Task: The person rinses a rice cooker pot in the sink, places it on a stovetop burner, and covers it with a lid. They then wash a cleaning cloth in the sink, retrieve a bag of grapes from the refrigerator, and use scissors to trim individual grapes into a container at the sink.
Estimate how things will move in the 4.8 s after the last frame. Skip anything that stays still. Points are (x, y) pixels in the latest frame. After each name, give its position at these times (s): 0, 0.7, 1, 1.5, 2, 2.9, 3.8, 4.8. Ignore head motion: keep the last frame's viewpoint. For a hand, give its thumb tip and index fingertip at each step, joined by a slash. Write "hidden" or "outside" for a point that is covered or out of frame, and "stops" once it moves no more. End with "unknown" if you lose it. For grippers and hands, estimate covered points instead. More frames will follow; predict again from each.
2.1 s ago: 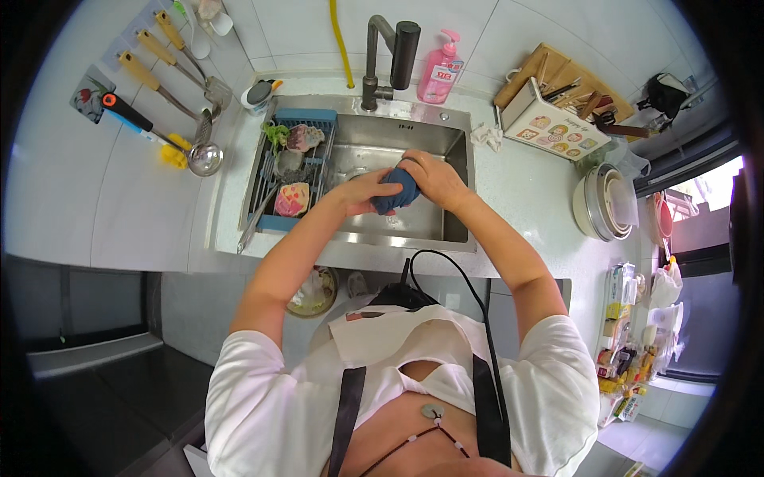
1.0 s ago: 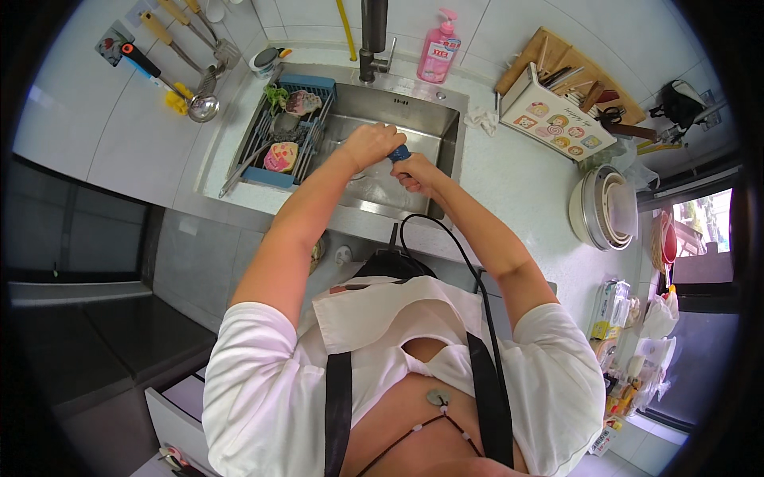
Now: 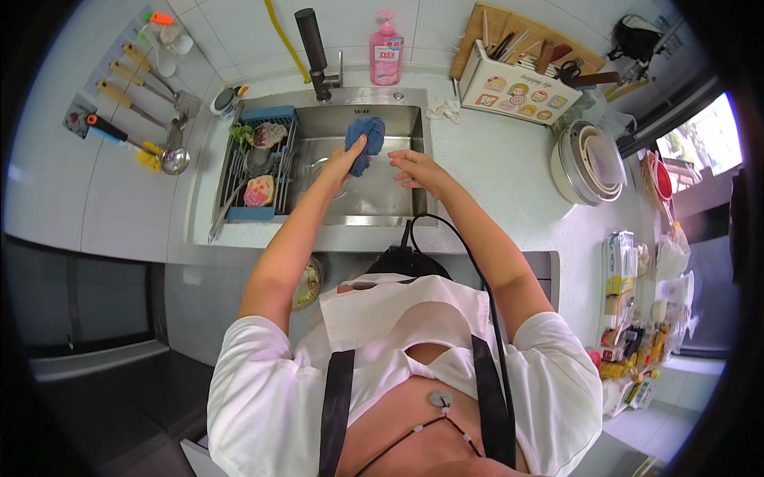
blue cleaning cloth: (365, 141) (388, 149) (446, 179) (498, 243) (475, 220) (453, 221) outside (309, 41)
left hand: (365, 137)/(366, 145) (347, 131)/(351, 124) (381, 128)/(388, 129) (470, 250)/(477, 212) (445, 190)/(450, 186) (419, 234)/(430, 207) (245, 9)/outside (357, 168)/(359, 167)
right hand: (395, 159)/(392, 156) (441, 152)/(442, 143) (519, 193)/(517, 188) (525, 220)/(518, 216) (521, 229)/(527, 225) (473, 247)/(472, 224) outside (468, 188)/(464, 179)

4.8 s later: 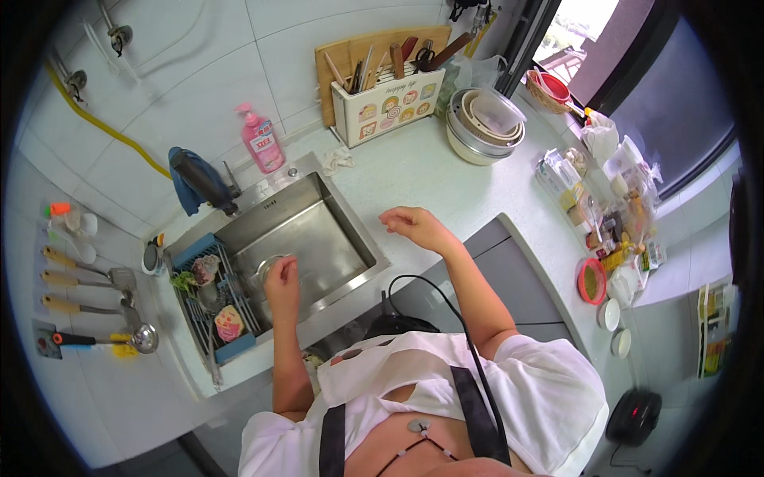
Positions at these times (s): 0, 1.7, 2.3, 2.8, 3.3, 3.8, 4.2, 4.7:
left hand: (291, 265)/(292, 262) outside outside outside outside stops
right hand: (389, 224)/(381, 219) outside outside outside outside outside outside outside

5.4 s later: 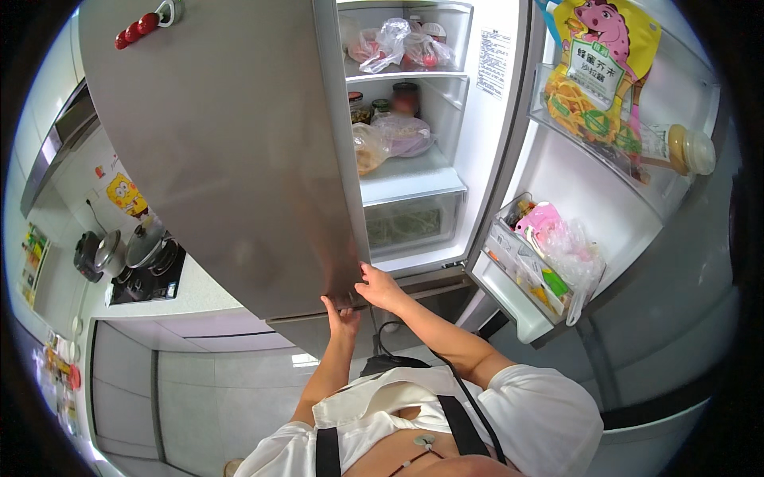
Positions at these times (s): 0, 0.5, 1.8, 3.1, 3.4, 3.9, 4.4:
gray refrigerator door: (239, 155) (238, 157) (135, 273) (126, 292) stops
plastic bag of green grapes: hidden hidden (272, 177) (277, 156) (282, 159) (299, 200) (364, 305)
left hand: (321, 297)/(338, 294) (320, 298)/(339, 292) (238, 393)/(241, 383) (288, 314)/(290, 308) (286, 315)/(289, 310) (294, 328)/(294, 318) (254, 407)/(253, 405)
right hand: (358, 283)/(362, 263) (359, 289)/(362, 263) (331, 352)/(321, 354) (271, 174)/(270, 150) (301, 138)/(304, 135) (337, 135)/(326, 136) (403, 204)/(394, 209)

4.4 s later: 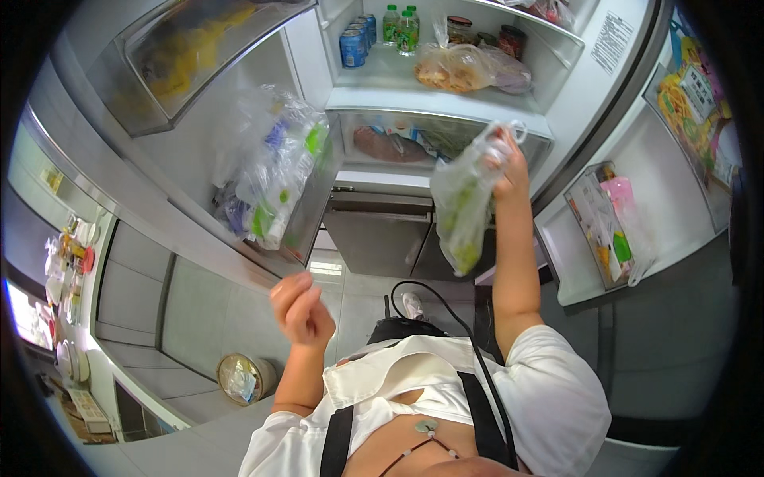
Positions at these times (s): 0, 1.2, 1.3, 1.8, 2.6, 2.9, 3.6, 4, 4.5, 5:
gray refrigerator door: (657, 191) (657, 191) (657, 191) (656, 196) (713, 192) hidden hidden hidden hidden hidden
gray refrigerator door: (185, 143) (408, 102) (459, 110) (483, 96) (483, 96) (483, 96) hidden hidden hidden hidden
plastic bag of green grapes: (466, 205) (573, 321) (575, 321) (566, 320) (527, 393) outside (159, 317) (102, 302) (73, 323) (73, 357)
left hand: (311, 294)/(314, 291) (533, 252)/(532, 223) (576, 253)/(586, 225) (619, 266)/(617, 252) (421, 297)/(421, 266) outside/(317, 456) (144, 371)/(145, 359) (114, 369)/(115, 364) (90, 364)/(91, 363) (88, 378)/(90, 379)
right hand: (509, 129)/(501, 129) (582, 297)/(574, 292) (583, 300)/(576, 295) (574, 306)/(567, 304) (554, 347)/(550, 337) (535, 466)/(533, 447) (142, 258)/(147, 258) (84, 262)/(88, 264) (61, 313)/(64, 316) (68, 359)/(72, 361)

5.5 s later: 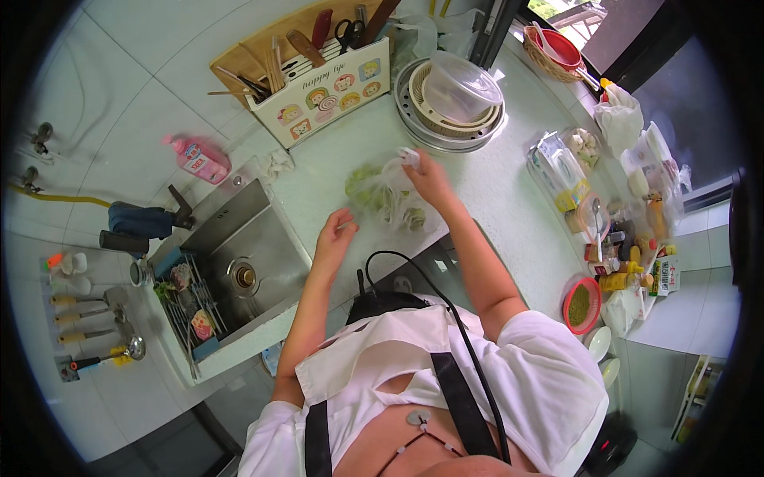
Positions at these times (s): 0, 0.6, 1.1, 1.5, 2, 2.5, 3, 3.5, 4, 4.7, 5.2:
plastic bag of green grapes: (387, 194) (404, 173) (428, 168) (403, 179) (403, 179) (403, 179) (403, 179) (403, 179) (403, 179) (394, 186) (406, 187)
clear round plastic container: (461, 91) (459, 91) (354, 164) (337, 216) (342, 218) (339, 219) stops
clear round plastic lid: (466, 81) (464, 82) (354, 154) (338, 210) (344, 210) (341, 209) (346, 188) (500, 168) (490, 195) stops
left hand: (353, 224)/(349, 209) (350, 222)/(348, 207) (332, 227)/(316, 207) (351, 254)/(349, 238) (356, 250)/(355, 241) (343, 237)/(344, 233) (281, 197)/(287, 187) (310, 225)/(291, 210) (323, 239)/(306, 222) (374, 218)/(381, 206) (391, 200)/(397, 180)
right hand: (404, 166)/(407, 156) (478, 108)/(484, 90) (396, 184)/(388, 175) (368, 234)/(363, 216) (370, 247)/(387, 199) (368, 244)/(381, 198) (379, 206)/(394, 167) (489, 206)/(487, 203) (471, 210)/(471, 204) (411, 244)/(398, 222) (448, 204)/(452, 175)

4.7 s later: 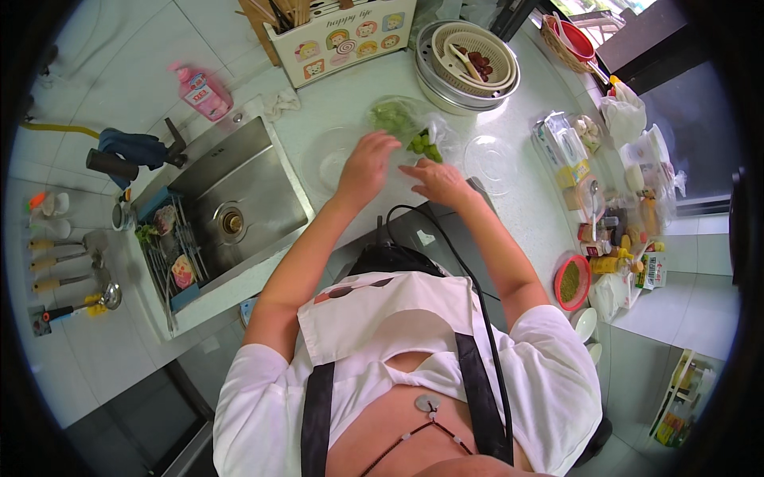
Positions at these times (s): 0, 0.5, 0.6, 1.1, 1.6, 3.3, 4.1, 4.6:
plastic bag of green grapes: (408, 129) (417, 135) (422, 135) (420, 122) (425, 130) (408, 123) stops
black kitchen scissors: hidden hidden hidden hidden hidden outside (406, 160) (424, 146)
left hand: (385, 158)/(395, 145) (398, 148)/(407, 130) (394, 137)/(396, 107) (395, 121)/(396, 103) (398, 126)/(406, 121) (357, 134)/(362, 128) (405, 140)/(410, 139) (417, 131)/(422, 127)
right hand: (416, 192)/(405, 169) (457, 158)/(463, 130) (463, 146)/(479, 116) (447, 138)/(440, 107) (454, 151)/(447, 123) outside (425, 184)/(413, 167) (428, 156)/(419, 148)

